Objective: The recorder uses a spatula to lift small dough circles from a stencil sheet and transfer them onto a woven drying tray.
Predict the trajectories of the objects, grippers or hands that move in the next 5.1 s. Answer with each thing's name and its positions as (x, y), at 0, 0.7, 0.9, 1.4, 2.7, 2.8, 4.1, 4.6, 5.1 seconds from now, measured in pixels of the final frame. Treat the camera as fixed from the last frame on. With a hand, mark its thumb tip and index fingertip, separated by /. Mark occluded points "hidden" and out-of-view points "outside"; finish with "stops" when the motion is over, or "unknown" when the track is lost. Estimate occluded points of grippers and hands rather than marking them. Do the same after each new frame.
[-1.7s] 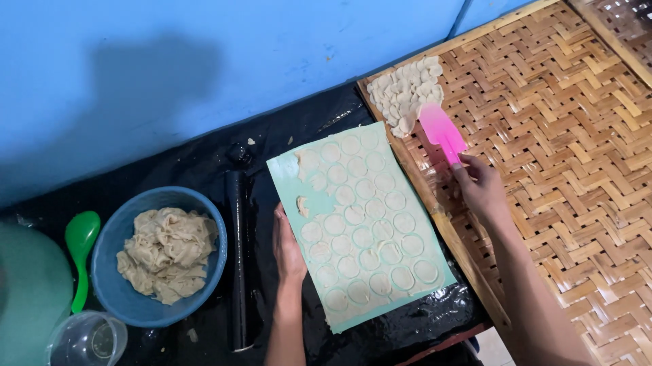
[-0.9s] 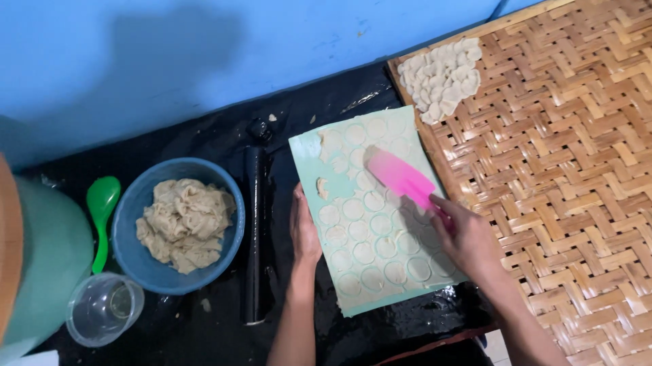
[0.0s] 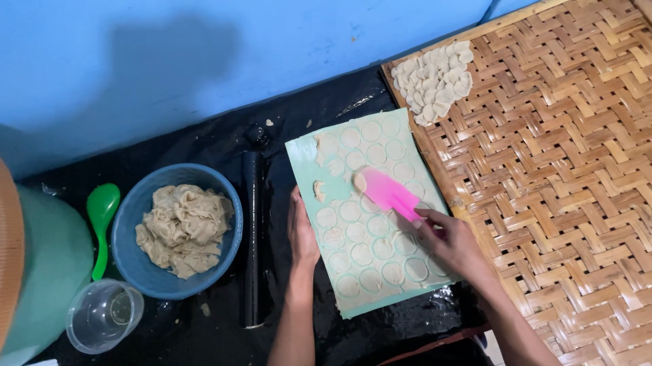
pink spatula: (390, 194) (436, 158) (473, 141) (491, 124) (479, 128) (413, 172) (385, 175) (456, 144) (464, 142)
small dough circle: (360, 183) (413, 137) (451, 117) (461, 103) (456, 106) stops
small dough circle: (356, 161) (356, 161) (356, 161) (356, 161) (356, 161) (356, 161) (357, 160) (432, 122) (434, 121)
right hand: (417, 224)/(417, 213) (459, 198)/(453, 191) (483, 177)/(485, 169) (500, 156)/(506, 149) (485, 173)/(493, 151) (444, 206)/(447, 190) (410, 208)/(411, 197) (469, 183)/(472, 172) (476, 178)/(482, 163)

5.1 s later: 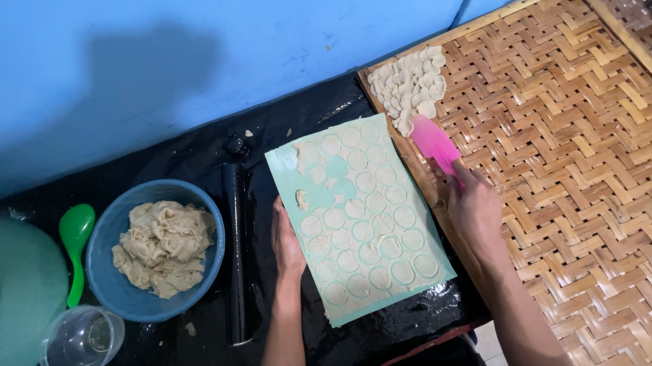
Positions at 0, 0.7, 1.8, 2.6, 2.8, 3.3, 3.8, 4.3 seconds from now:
pink spatula: (436, 144) (356, 173) (336, 168) (340, 169) (373, 156) (439, 139) (456, 139) (371, 159)
small dough circle: (309, 154) (309, 154) (304, 158) (307, 155) (335, 143) (426, 113) stops
right hand: (450, 179)/(455, 163) (383, 210)/(382, 193) (362, 197)/(362, 182) (377, 199)/(367, 191) (401, 191)/(397, 181) (459, 172)/(463, 162) (470, 175)/(476, 159) (395, 194)/(394, 177)

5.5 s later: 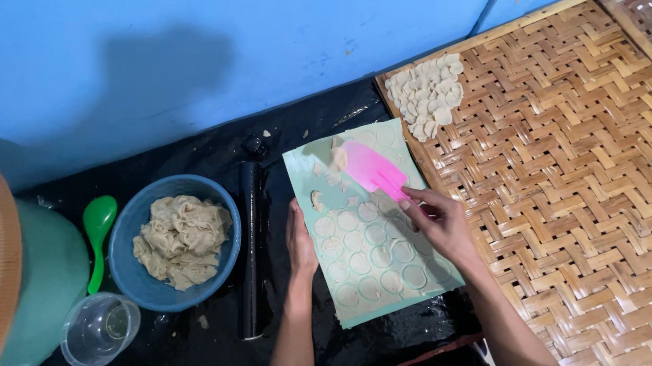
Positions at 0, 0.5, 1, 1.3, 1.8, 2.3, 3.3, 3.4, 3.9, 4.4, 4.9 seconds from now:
pink spatula: (375, 171) (468, 144) (473, 145) (485, 143) (412, 181) (411, 181) (408, 181) (429, 172) (495, 141) (492, 127) (499, 160)
green stencil sheet: (375, 223) (372, 224) (372, 223) (373, 223) (373, 222) (376, 228) (369, 223) (369, 220) (377, 239) (385, 234) (388, 226)
small dough circle: (340, 157) (443, 122) (443, 128) (443, 128) (443, 128) (443, 128) hidden hidden hidden hidden hidden
small dough circle: (373, 163) (373, 163) (373, 163) (373, 163) (373, 163) (373, 163) (382, 160) (404, 149) (471, 119) (461, 112) hidden
left hand: (291, 205)/(308, 190) (290, 204)/(308, 190) (289, 204)/(306, 189) (290, 205)/(306, 189) (294, 205)/(306, 191) (301, 209)/(312, 195) (298, 207)/(309, 193) (297, 207)/(310, 193) (306, 214)/(320, 203) (316, 213)/(328, 202) (322, 197)/(335, 186)
right hand: (403, 205)/(402, 190) (481, 183)/(488, 169) (487, 183)/(491, 164) (493, 190)/(499, 168) (433, 217)/(436, 198) (433, 212)/(432, 196) (432, 219)/(428, 204) (447, 216)/(446, 202) (506, 178)/(511, 167) (504, 155)/(508, 144) (510, 208)/(517, 190)

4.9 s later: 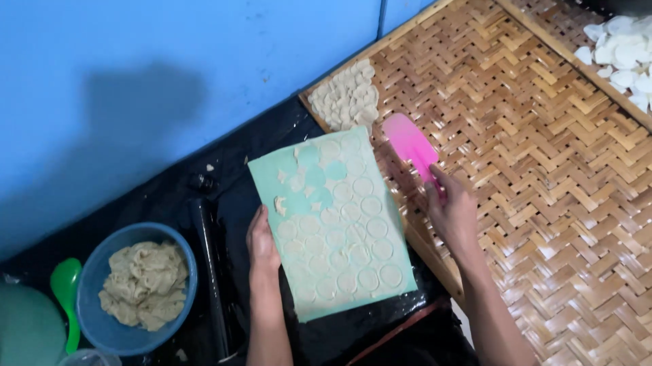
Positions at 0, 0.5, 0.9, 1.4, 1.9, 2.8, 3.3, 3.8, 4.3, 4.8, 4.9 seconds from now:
pink spatula: (412, 145) (365, 176) (360, 165) (354, 164) (373, 147) (410, 136) (381, 164) (390, 179) (382, 181) (412, 140) (417, 129)
small dough circle: (330, 149) (330, 149) (330, 149) (325, 148) (343, 130) (370, 121) (370, 121) (370, 121) (370, 121) hidden hidden
small dough circle: (356, 165) (356, 165) (356, 165) (356, 165) (356, 165) (356, 165) (356, 165) (356, 165) (354, 167) (382, 119) (390, 110)
right hand: (428, 187)/(432, 170) (390, 213)/(392, 195) (387, 201)/(385, 181) (379, 197)/(381, 181) (397, 186)/(396, 173) (426, 166)/(431, 151) (403, 201)/(407, 184) (407, 215)/(415, 201) (402, 214)/(407, 199) (426, 177)/(432, 164) (431, 164)/(437, 151)

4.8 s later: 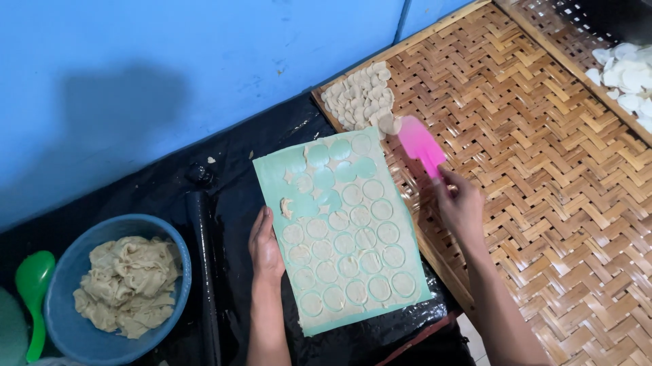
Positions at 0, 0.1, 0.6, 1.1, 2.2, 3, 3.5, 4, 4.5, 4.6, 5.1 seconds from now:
pink spatula: (422, 145) (426, 135) (423, 134) (419, 139) (388, 163) (417, 120) (427, 124) (400, 151) (405, 185) (402, 188) (392, 191)
green stencil sheet: (341, 231) (343, 231) (344, 230) (343, 232) (342, 231) (346, 233) (346, 233) (346, 234) (336, 230) (327, 227) (325, 226)
small dough circle: (361, 144) (361, 144) (361, 144) (361, 144) (361, 145) (391, 101) (392, 111) stops
left hand: (267, 210)/(278, 197) (268, 209)/(279, 197) (268, 209)/(280, 197) (266, 210)/(278, 198) (267, 210)/(279, 198) (270, 209)/(282, 198) (270, 210)/(281, 198) (269, 211)/(282, 199) (259, 213)/(272, 199) (251, 213)/(265, 201) (247, 212)/(260, 201)
right hand: (435, 181)/(440, 169) (439, 169)/(444, 157) (439, 163)/(442, 151) (434, 179)/(439, 163) (412, 196)/(411, 188) (434, 152)/(437, 140) (441, 154)/(445, 142) (420, 184)/(424, 171) (428, 219)/(432, 204) (427, 222)/(431, 207) (419, 224)/(419, 209)

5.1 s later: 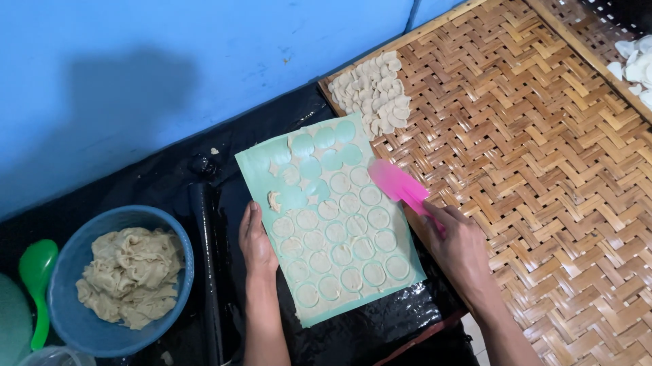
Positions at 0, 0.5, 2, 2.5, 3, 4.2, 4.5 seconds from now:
pink spatula: (399, 186) (391, 189) (438, 110) (385, 188) (385, 188) (379, 185) (385, 171)
small dough circle: (361, 176) (362, 178) (405, 95) hidden hidden hidden hidden
small dough circle: (340, 182) (340, 182) (340, 182) (340, 182) (340, 182) (346, 176) (353, 154)
right hand: (425, 220)/(426, 205) (419, 220)/(422, 208) (453, 145)/(455, 132) (411, 217)/(415, 203) (411, 216)/(413, 203) (407, 214)/(402, 206) (410, 205)/(403, 199)

